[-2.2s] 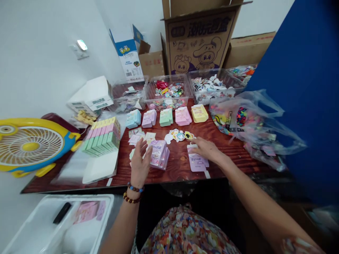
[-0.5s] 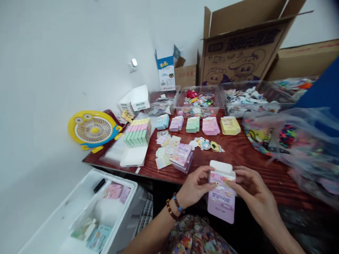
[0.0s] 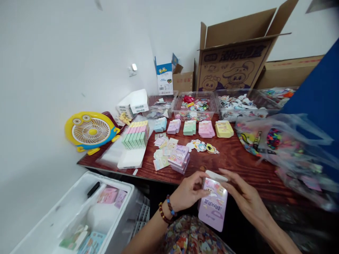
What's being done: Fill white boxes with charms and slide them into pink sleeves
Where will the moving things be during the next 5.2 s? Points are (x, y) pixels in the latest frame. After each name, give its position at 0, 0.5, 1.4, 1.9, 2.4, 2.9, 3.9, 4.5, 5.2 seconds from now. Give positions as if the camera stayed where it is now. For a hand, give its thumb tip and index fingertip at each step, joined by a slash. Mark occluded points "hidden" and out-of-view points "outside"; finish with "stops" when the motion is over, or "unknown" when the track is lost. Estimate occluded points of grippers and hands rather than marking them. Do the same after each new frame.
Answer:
small lilac printed box: (213, 203) (217, 210) (215, 209) (217, 212) (221, 186) (210, 179) (214, 181) (213, 180) (208, 172)
yellow and black sticker: (211, 148) (211, 148) (211, 148) (211, 148) (211, 148) (210, 147) (210, 158) stops
pale square card: hidden hidden hidden hidden hidden hidden hidden (173, 145) (195, 154)
left hand: (213, 195)/(211, 180) (216, 200)/(210, 181) (215, 198)/(212, 176) (216, 201)/(217, 183) (218, 195)/(209, 168) (213, 190)/(204, 169) (214, 196)/(206, 168) (214, 195)/(205, 167) (213, 184)/(203, 163)
right hand: (222, 183)/(217, 175) (225, 189)/(217, 183) (228, 195)/(214, 186) (228, 199)/(220, 188) (230, 181)/(229, 183) (209, 152)/(210, 143) (202, 145)/(203, 147) (174, 145)/(176, 142) (207, 143)/(210, 144)

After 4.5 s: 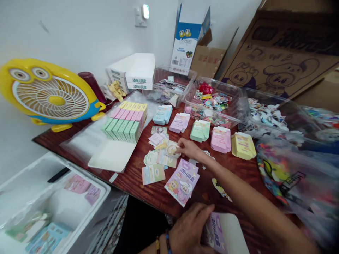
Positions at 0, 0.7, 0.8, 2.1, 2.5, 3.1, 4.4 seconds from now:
small lilac printed box: (224, 233) (221, 221) (222, 220) (218, 210) (226, 216) (217, 209) (247, 223)
yellow and black sticker: (218, 186) (218, 186) (218, 186) (252, 213) hidden hidden hidden
pale square card: (173, 148) (200, 173) stops
white-backed die-cut sticker: hidden (222, 175) (242, 188) hidden hidden hidden hidden
left hand: outside/(215, 207) (226, 247)/(216, 204) (224, 242)/(216, 204) (211, 226)/(212, 197) (219, 230)/(222, 200) (214, 218)/(214, 194) (245, 242)/(238, 206)
right hand: (176, 152)/(179, 148) (231, 175)/(232, 175) (250, 187)/(249, 186) (259, 204)/(258, 206) (235, 214)/(232, 216) (302, 189)/(303, 191) (309, 227)/(295, 222)

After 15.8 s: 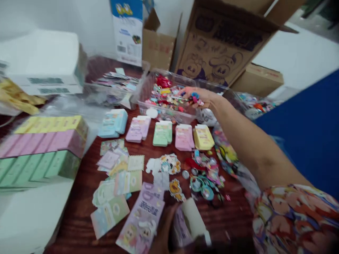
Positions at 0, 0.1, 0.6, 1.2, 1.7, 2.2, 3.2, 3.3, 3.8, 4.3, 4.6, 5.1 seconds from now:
small lilac printed box: (188, 224) (186, 226) (192, 235) (194, 237) (184, 228) outside outside outside outside (204, 240) (201, 236) (199, 235)
handful of colorful charms: (193, 99) (210, 105) (204, 168) (209, 179) stops
round blue charm with handle: (207, 192) (207, 192) (207, 192) (207, 192) (206, 193) (207, 209) (226, 252) outside (216, 239) hidden hidden hidden
left hand: (184, 243)/(177, 208) (185, 245)/(176, 207) outside/(186, 217) outside/(189, 221) (190, 250)/(177, 217) outside/(196, 239) outside/(198, 239) outside/(201, 239) outside/(206, 239) outside/(200, 226) (197, 253)/(196, 224) (195, 249)/(195, 220)
right hand: (184, 101)/(178, 98) (199, 106)/(192, 101) (210, 176)/(206, 172) (216, 185)/(209, 178) (213, 206)/(209, 198) (222, 226)/(211, 220) unknown

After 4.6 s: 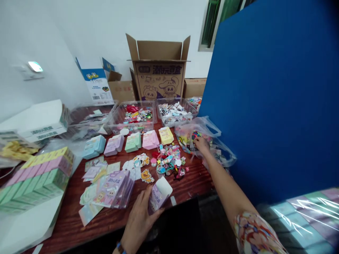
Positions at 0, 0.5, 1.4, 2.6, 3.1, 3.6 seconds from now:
small lilac printed box: (159, 194) (158, 194) (153, 190) (154, 220) (155, 223) (150, 213)
left hand: (159, 207)/(154, 186) (158, 205)/(152, 184) (159, 202)/(146, 183) (151, 216)/(144, 204) (152, 217)/(147, 200) (146, 208)/(148, 190)
right hand: (195, 141)/(194, 142) (196, 141)/(196, 144) (158, 196)/(156, 188) (155, 196)/(154, 201) (158, 203)/(151, 204) (155, 199)/(148, 193)

